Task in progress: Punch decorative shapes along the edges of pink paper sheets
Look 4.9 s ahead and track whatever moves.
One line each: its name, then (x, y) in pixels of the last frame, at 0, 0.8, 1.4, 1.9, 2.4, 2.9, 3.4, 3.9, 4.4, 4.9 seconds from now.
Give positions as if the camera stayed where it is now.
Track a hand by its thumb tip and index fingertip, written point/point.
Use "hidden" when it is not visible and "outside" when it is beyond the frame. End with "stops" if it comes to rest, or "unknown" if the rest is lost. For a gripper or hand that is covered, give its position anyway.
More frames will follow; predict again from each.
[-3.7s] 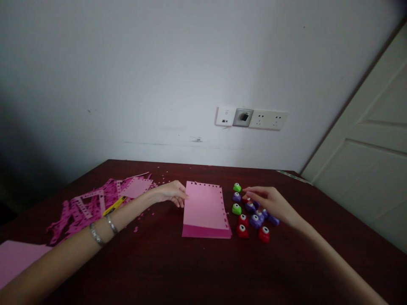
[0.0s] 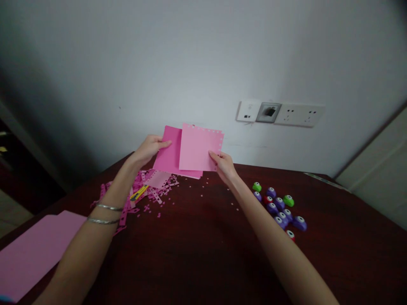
light pink punched paper sheet: (200, 148) (277, 170) (273, 186) (230, 237) (221, 243) stops
dark pink paper stack: (176, 154) (272, 181) (272, 198) (228, 254) (217, 248) stops
bunch of colorful craft punches: (277, 207) (277, 207) (277, 207) (277, 207) (277, 207) (279, 206) (256, 186) (223, 168) stops
purple craft punch: (300, 223) (300, 223) (300, 223) (300, 223) (300, 223) (298, 217) (264, 215) (264, 215) (264, 215) (269, 212)
left hand: (172, 143)/(173, 146) (249, 238)/(254, 218) (205, 181)/(205, 173) (211, 195)/(217, 187) (209, 183)/(207, 171) (269, 229)/(269, 191) (250, 202)/(254, 177) (221, 179)/(222, 164) (231, 185)/(237, 177) (253, 206)/(260, 199)
right hand: (209, 151)/(210, 156) (284, 176)/(285, 171) (287, 192)/(284, 185) (245, 233)/(240, 230) (283, 250)/(300, 218) (283, 227)/(294, 193) (257, 201)/(260, 173) (225, 180)/(226, 160) (242, 181)/(240, 174) (271, 213)/(269, 211)

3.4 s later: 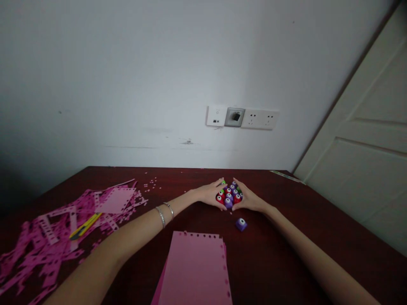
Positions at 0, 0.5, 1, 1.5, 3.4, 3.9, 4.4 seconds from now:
bunch of colorful craft punches: (229, 195) (197, 178) stops
purple craft punch: (241, 224) (241, 224) (241, 224) (243, 220) (218, 180) stops
left hand: (225, 212)/(227, 183) (195, 190)/(196, 173) (204, 196)/(210, 186) (227, 217)/(234, 207) (204, 166)/(202, 163) (201, 168)/(200, 165) (195, 170)/(195, 173)
right hand: (232, 209)/(233, 178) (199, 190)/(200, 167) (215, 190)/(213, 183) (245, 222)/(243, 220) unknown

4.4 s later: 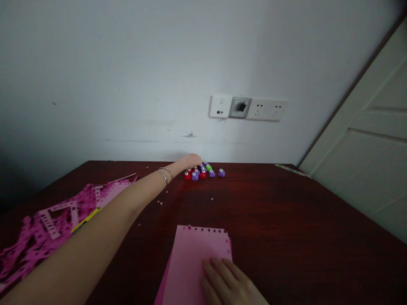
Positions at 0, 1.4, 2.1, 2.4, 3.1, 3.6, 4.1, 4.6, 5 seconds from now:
light pink punched paper sheet: (200, 263) (209, 218) (207, 219) (209, 223) outside (207, 302) outside (206, 269) (204, 259)
dark pink paper stack: (196, 272) (207, 216) (208, 217) (207, 199) stops
yellow utility knife: (86, 219) hidden (76, 222) (51, 205) (215, 240) (243, 246) (248, 255) (248, 256) (247, 237)
right hand: (205, 293)/(200, 281) (219, 241)/(211, 231) (221, 237)/(215, 237) (234, 232)/(221, 229) (221, 272)/(209, 255) (245, 254)/(232, 240) (246, 259)/(237, 242) (252, 263)/(240, 241) (249, 242)/(241, 227)

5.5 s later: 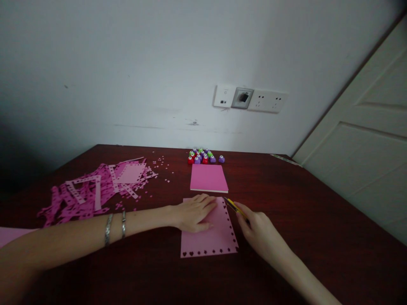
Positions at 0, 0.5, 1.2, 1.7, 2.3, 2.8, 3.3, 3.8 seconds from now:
yellow utility knife: (237, 208) (231, 205) (229, 204) (228, 203) (226, 203) (226, 205) (227, 209) (230, 215)
right hand: (240, 213)/(230, 204) (236, 212)/(226, 203) (236, 214)/(228, 204) (235, 213)/(227, 204) (235, 217)/(227, 204) (236, 222)/(228, 206) (239, 232)/(229, 211) (243, 242)/(232, 219)

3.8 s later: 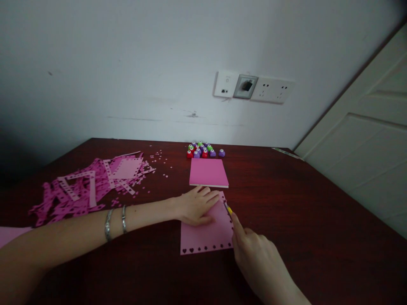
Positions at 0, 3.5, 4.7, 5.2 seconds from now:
light pink punched paper sheet: (207, 223) (218, 228) (211, 229) (210, 228)
left hand: (215, 220)/(222, 198) (218, 231)/(223, 210) (215, 232)/(222, 204) (215, 233)/(223, 204)

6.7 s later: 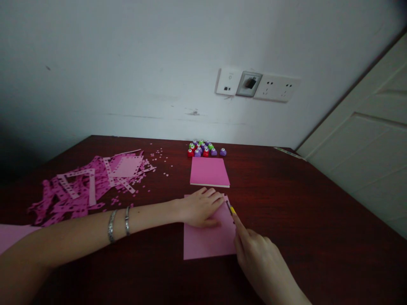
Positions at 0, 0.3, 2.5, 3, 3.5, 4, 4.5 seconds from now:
yellow utility knife: (233, 211) (234, 215) hidden hidden (291, 239) (229, 178) (130, 168)
left hand: (221, 225)/(227, 200) (220, 225)/(226, 201) (223, 225)/(227, 200) (223, 226)/(227, 200) (237, 196)/(237, 192) (235, 181)/(234, 184) (139, 166)/(139, 160)

